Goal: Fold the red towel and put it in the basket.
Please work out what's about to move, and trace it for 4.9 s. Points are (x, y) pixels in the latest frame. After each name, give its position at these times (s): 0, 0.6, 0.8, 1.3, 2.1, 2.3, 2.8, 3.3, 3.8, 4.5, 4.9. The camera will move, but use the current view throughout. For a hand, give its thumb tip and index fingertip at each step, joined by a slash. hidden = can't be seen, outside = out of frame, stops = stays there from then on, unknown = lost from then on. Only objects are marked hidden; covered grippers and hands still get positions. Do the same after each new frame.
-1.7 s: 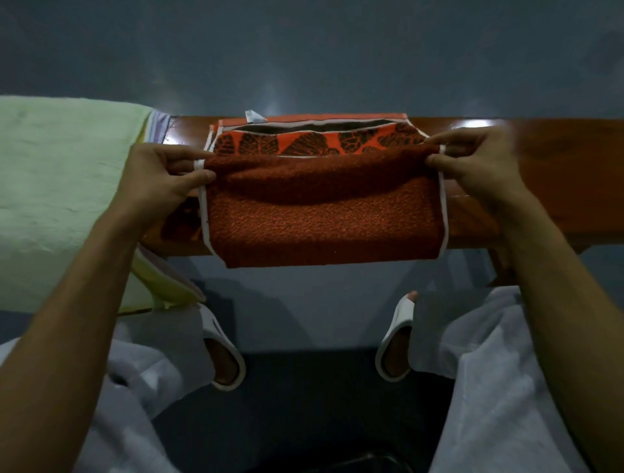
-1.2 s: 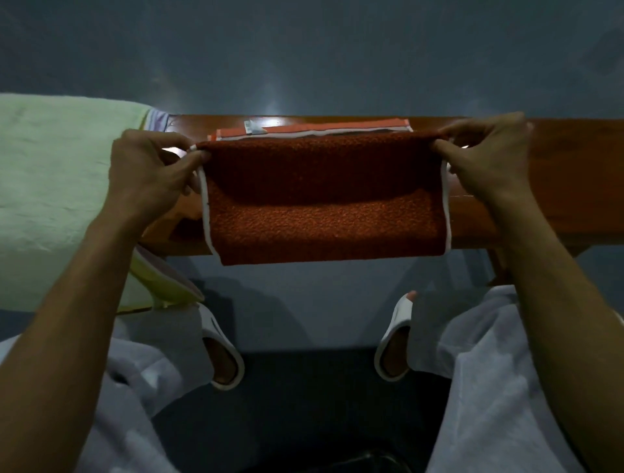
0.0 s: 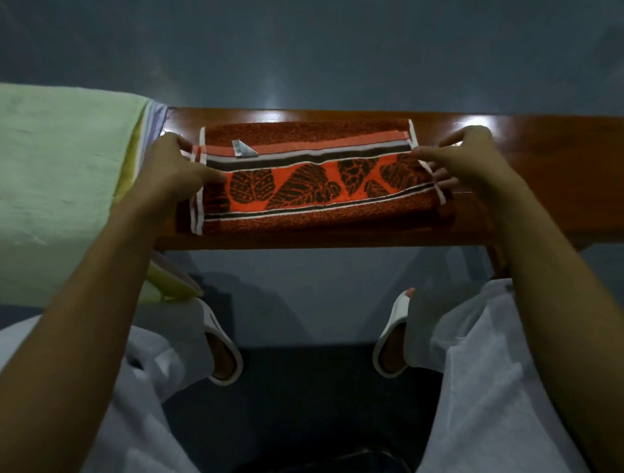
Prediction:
red leaf-patterned towel: (314, 178) (311, 177) (313, 176) (312, 166) (313, 166) (311, 168) (318, 184) (322, 185) (368, 172) (297, 170) (306, 168)
left hand: (226, 175)/(199, 155) (216, 150)/(203, 144) (220, 154)/(208, 156) (218, 121)/(215, 121) (290, 160)/(274, 124) (258, 158)/(239, 125) (269, 179)/(240, 141) (293, 190)/(279, 168) (268, 166)/(278, 165) (266, 160)/(256, 154) (296, 140)/(292, 114)
right hand: (412, 153)/(436, 147) (397, 155)/(391, 134) (397, 148)/(397, 141) (407, 136)/(413, 121) (339, 161)/(348, 127) (367, 153)/(377, 122) (386, 171)/(431, 126) (410, 164)/(421, 174) (410, 120)/(406, 126) (304, 150)/(303, 125) (311, 159)/(311, 120)

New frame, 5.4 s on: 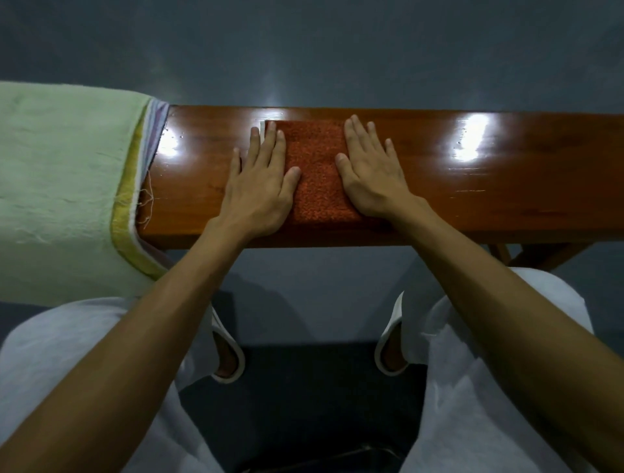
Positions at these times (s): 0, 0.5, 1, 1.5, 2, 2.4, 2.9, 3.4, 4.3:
left hand: (294, 165)/(277, 129) (284, 162)/(276, 134) (285, 201)/(284, 181) (282, 234)/(285, 192) (277, 166)/(283, 176) (275, 146)/(263, 163) (309, 140)/(303, 111) (322, 171)/(325, 148) (289, 166)/(277, 138)
right hand: (339, 153)/(351, 119) (350, 147)/(361, 118) (350, 196)/(340, 172) (354, 235)/(339, 187) (358, 163)/(351, 162) (351, 144)/(359, 160) (350, 144)/(361, 153) (336, 149)/(338, 121) (346, 154)/(341, 132)

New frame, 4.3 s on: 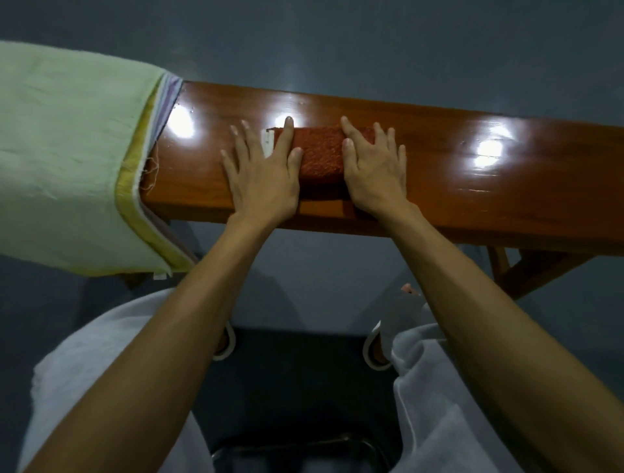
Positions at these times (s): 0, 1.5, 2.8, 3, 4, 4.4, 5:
red leaf-patterned towel: (321, 156) (359, 170) (581, 315) (596, 351) (524, 425) (512, 415) (497, 400)
left hand: (293, 148)/(284, 120) (311, 161)/(327, 150) (528, 323)/(560, 300) (553, 360)/(576, 338) (522, 412)/(507, 402) unknown
right hand: (350, 142)/(348, 120) (413, 182)/(397, 155) outside outside (547, 434)/(546, 416) unknown

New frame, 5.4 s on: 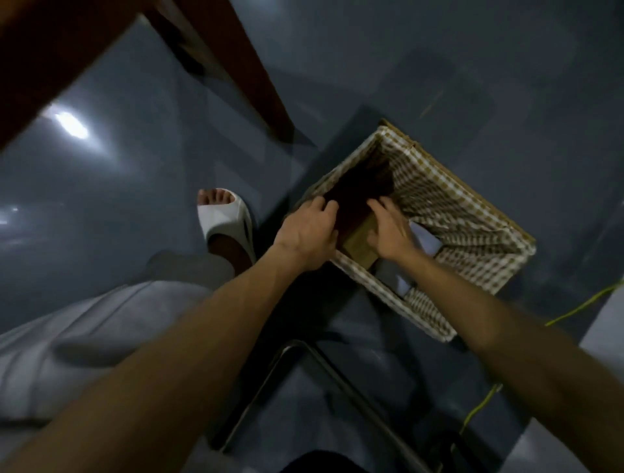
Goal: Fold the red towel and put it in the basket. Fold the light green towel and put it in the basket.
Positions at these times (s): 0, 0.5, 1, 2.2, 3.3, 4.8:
left hand: (337, 233)/(334, 209) (216, 212)/(194, 155) outside unknown
right hand: (373, 234)/(372, 201) (266, 200)/(267, 163) outside outside outside outside

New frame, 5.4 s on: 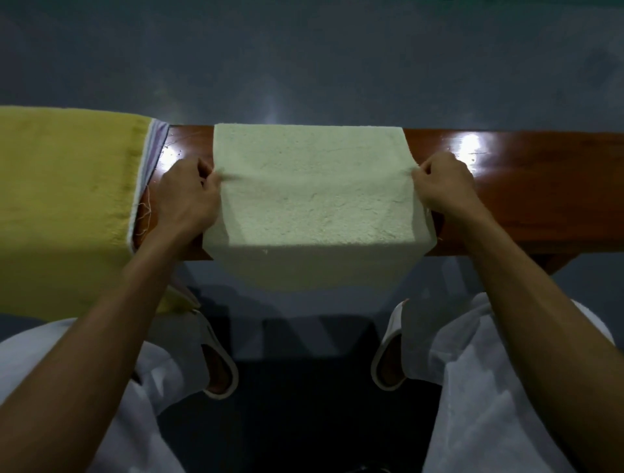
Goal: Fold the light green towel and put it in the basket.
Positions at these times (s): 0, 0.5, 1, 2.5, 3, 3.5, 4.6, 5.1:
light green striped towel: (316, 195) (313, 195) (314, 187) (326, 98) (314, 176) (315, 192) stops
left hand: (218, 168)/(214, 174) (224, 188)/(220, 162) (213, 171)/(206, 160) (198, 101)/(195, 101) (209, 226)/(202, 225) (262, 162)/(255, 160) (258, 176)/(235, 159) (227, 167)/(199, 174)
right hand: (416, 168)/(417, 183) (407, 182)/(405, 164) (420, 166)/(424, 151) (465, 98)/(468, 90) (436, 209)/(426, 212) (392, 158)/(394, 163) (364, 178)/(371, 153) (408, 167)/(419, 179)

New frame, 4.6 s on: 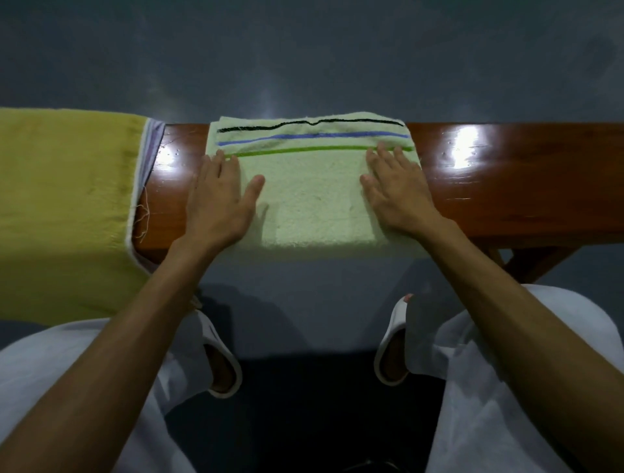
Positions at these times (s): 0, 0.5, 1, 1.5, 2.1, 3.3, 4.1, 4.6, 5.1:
left hand: (258, 175)/(234, 157) (226, 166)/(197, 174) (216, 156)/(209, 165) (226, 177)/(224, 150) (209, 160)/(205, 145) (222, 223)/(203, 219) (217, 155)/(185, 136) (295, 176)/(281, 145) (273, 176)/(241, 143)
right hand: (365, 175)/(372, 149) (409, 162)/(420, 174) (414, 146)/(416, 156) (408, 169)/(406, 142) (422, 143)/(429, 124) (410, 212)/(417, 211) (405, 148)/(425, 134) (301, 185)/(307, 150) (353, 167)/(374, 137)

